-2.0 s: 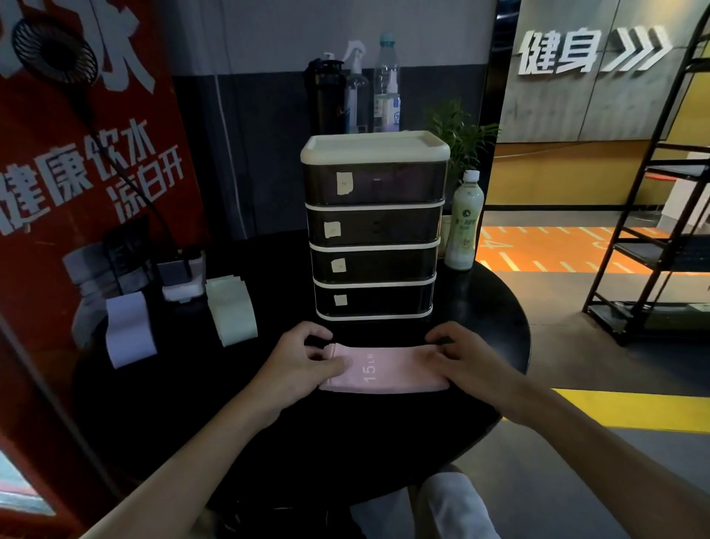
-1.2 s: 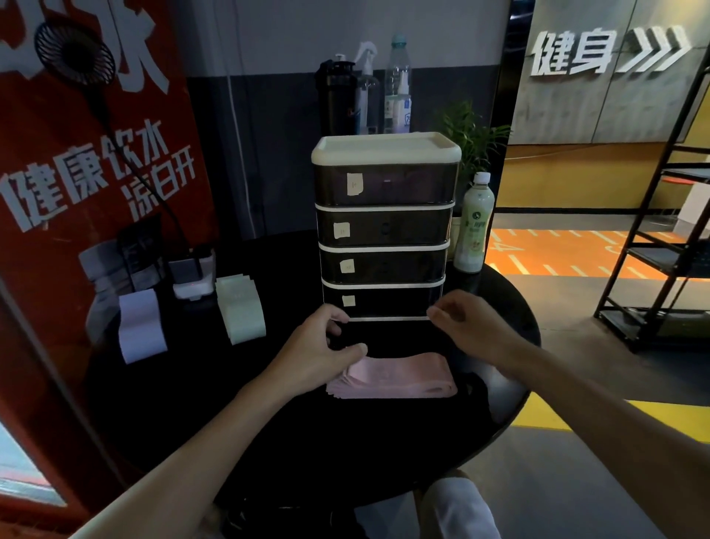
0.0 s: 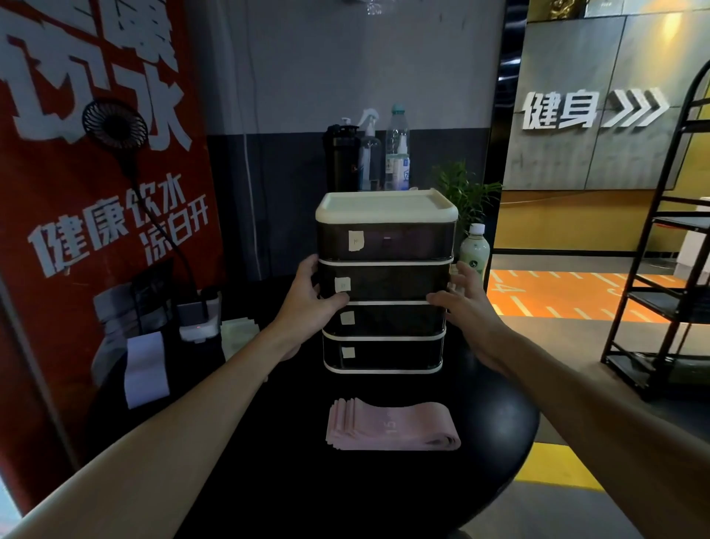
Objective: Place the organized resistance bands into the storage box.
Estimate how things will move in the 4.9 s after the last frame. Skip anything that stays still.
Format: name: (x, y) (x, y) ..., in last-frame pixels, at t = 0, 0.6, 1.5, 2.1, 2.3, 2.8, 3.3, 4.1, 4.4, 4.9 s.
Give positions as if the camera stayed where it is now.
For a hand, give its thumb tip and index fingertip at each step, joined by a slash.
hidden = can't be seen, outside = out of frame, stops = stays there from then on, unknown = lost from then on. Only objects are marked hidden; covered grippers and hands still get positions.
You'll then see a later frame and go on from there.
stack of pink resistance bands: (393, 426) (393, 426) (393, 426) (397, 428) (397, 428) (387, 426) (388, 381) (391, 273) (390, 280) (383, 280)
translucent dark drawer with label: (385, 282) (384, 282) (391, 303) stops
left hand: (350, 295)/(327, 252) (347, 292)/(325, 248) (333, 319)/(311, 273) (371, 419)/(366, 414) (370, 421)/(369, 404) (359, 426)/(365, 397) (353, 381)/(354, 361) (362, 283)/(362, 266) (365, 287)/(360, 275) (345, 309)/(335, 243)
right hand: (427, 298)/(441, 262) (431, 291)/(438, 259) (447, 320)/(464, 282) (431, 419)/(428, 424) (425, 429)/(416, 417) (408, 435)/(405, 395) (417, 381)/(420, 367) (413, 279)/(418, 269) (408, 282)/(409, 271) (431, 308)/(430, 243)

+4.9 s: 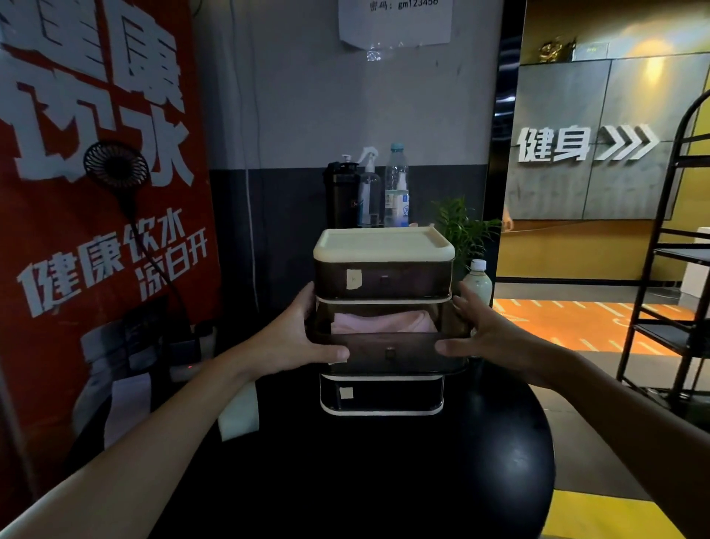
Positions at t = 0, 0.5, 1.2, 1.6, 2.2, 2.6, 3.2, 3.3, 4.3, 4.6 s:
translucent dark drawer with label: (388, 346) (386, 341) (383, 322) (382, 321) stops
left hand: (343, 355)/(333, 284) (353, 348)/(334, 274) (350, 318)/(325, 279) (347, 321)/(322, 285) (228, 378)/(233, 368) (197, 387)/(201, 384) (113, 403)/(104, 402) (111, 405)/(101, 403) (142, 391)/(129, 367) (139, 384)/(127, 343)
right hand: (434, 356)/(431, 285) (426, 343)/(442, 275) (413, 316)/(442, 287) (407, 315)/(443, 288) (285, 393)/(287, 385) (241, 411)/(254, 391) (119, 430)/(142, 406) (112, 435)/(151, 411) (125, 432)/(150, 418) (115, 435)/(143, 430)

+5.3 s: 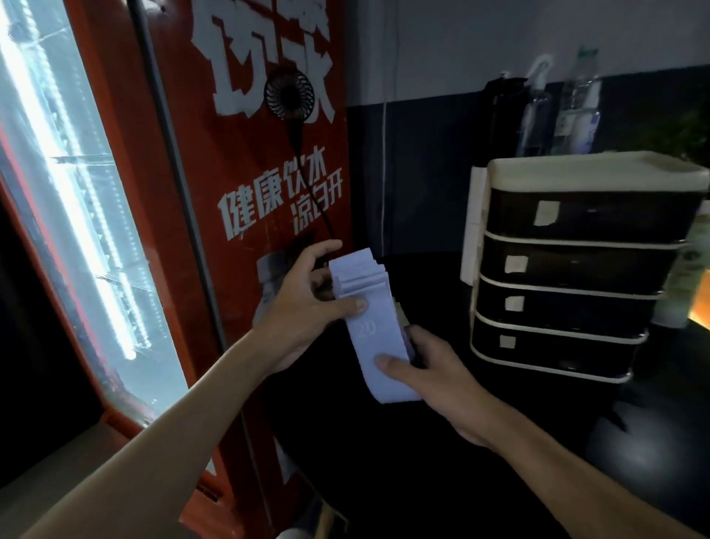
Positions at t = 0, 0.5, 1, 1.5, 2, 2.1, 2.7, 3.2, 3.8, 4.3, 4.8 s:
stack of purple resistance bands: (374, 327) (590, 438) (604, 455) (599, 457) (597, 449) (595, 449) (599, 450) (597, 448) (602, 451) stops
translucent dark drawer with label: (564, 311) (564, 311) (564, 311) (564, 311) (564, 311) (564, 311) (564, 311) (564, 311) (559, 312) (562, 313) (580, 335)
left hand: (366, 304)/(348, 245) (547, 439)/(533, 361) (579, 485)/(564, 411) (560, 464)/(552, 413) (556, 462)/(552, 417) (555, 463)/(549, 416) (563, 419)/(529, 388) (559, 416)/(536, 399) (515, 312)/(482, 278) (534, 316)/(483, 261) (531, 346)/(489, 280)
right hand: (379, 357)/(378, 342) (628, 460)/(612, 429) (631, 493)/(638, 404) (635, 486)/(650, 405) (636, 478)/(645, 424) (637, 481)/(638, 419) (653, 445)/(663, 421) (644, 436)/(651, 426) (640, 332)/(669, 306) (628, 326)/(672, 273) (660, 368)/outside

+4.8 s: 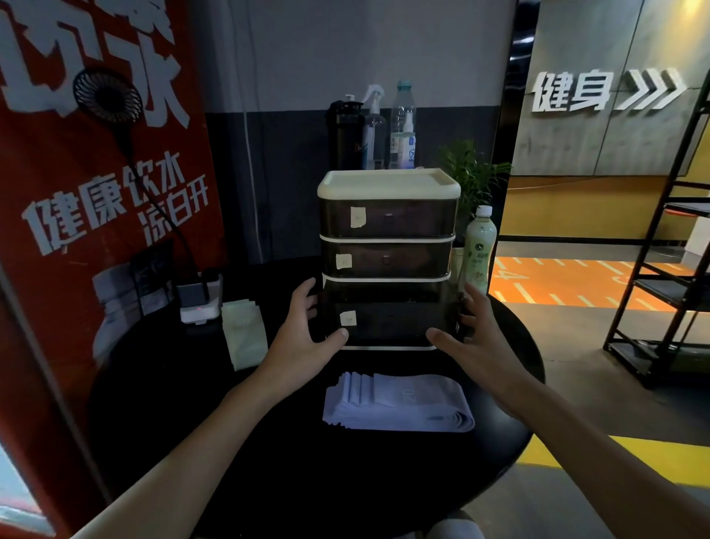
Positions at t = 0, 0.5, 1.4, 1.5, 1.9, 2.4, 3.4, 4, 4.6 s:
stack of purple resistance bands: (398, 402) (398, 402) (392, 402) (393, 402) (391, 427) (391, 419) (387, 419) (391, 294) (392, 296)
left hand: (346, 328)/(314, 277) (328, 348)/(306, 302) (365, 390)/(360, 369) (368, 394)/(365, 365) (381, 438)/(376, 376) (374, 433)/(374, 386) (359, 442)/(356, 396) (356, 306)/(351, 269) (365, 315)/(361, 290)
right hand: (429, 331)/(460, 279) (448, 344)/(474, 301) (410, 392)/(418, 384) (411, 395)/(421, 385) (412, 429)/(419, 392) (411, 438)/(416, 372) (410, 439)/(415, 380) (417, 305)/(426, 278) (410, 304)/(420, 287)

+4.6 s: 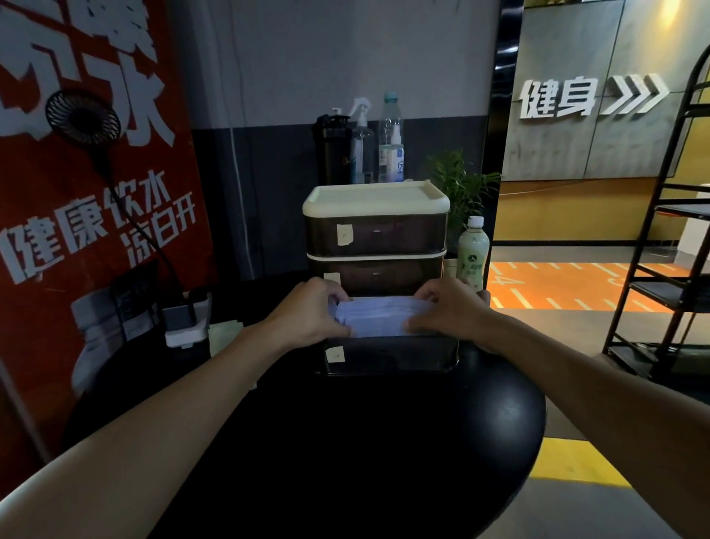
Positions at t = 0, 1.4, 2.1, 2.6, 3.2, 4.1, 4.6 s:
stack of green resistance bands: (226, 339) (226, 339) (226, 339) (226, 339) (226, 339) (235, 361) (235, 361)
translucent dark drawer with label: (388, 349) (383, 345) (377, 325) (376, 315) stops
left hand: (355, 336)/(351, 310) (345, 355)/(307, 277) (343, 327)/(319, 275) (341, 313)/(316, 275) (319, 314)/(305, 285) (247, 337)/(240, 308) (249, 339)/(242, 311)
right hand: (402, 323)/(412, 304) (421, 343)/(429, 277) (408, 321)/(433, 272) (404, 308)/(430, 276) (413, 313)/(443, 293) (231, 357)/(249, 364) (231, 357)/(248, 362)

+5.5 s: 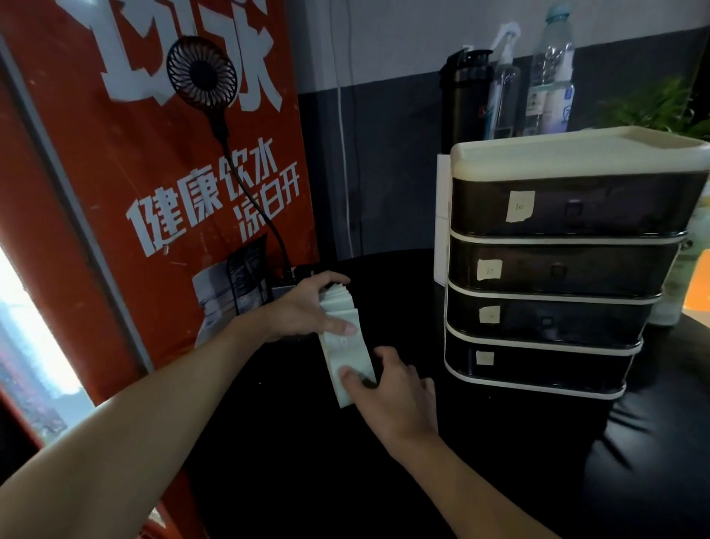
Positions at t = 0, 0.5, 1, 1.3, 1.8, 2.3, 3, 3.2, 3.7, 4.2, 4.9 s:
stack of green resistance bands: (345, 345) (374, 352) (570, 485) (571, 492) (569, 494) (561, 491) (560, 483) (557, 479) (550, 486) (558, 496) (571, 516)
left hand: (355, 327)/(353, 281) (391, 350)/(369, 265) (564, 534)/(534, 413) outside/(539, 433) outside/(533, 432) outside/(534, 430) outside/(531, 454) outside/(519, 433) (545, 490)/(493, 430) (567, 473)/(552, 439) (493, 367)/(456, 318)
right hand: (346, 359)/(374, 341) (375, 394)/(383, 367) outside/(603, 480) outside/(625, 434) outside/(656, 419) outside/(650, 407) outside/(653, 412) outside/(653, 418) (624, 493)/(642, 462) (641, 490)/(631, 474) (603, 368)/(647, 329)

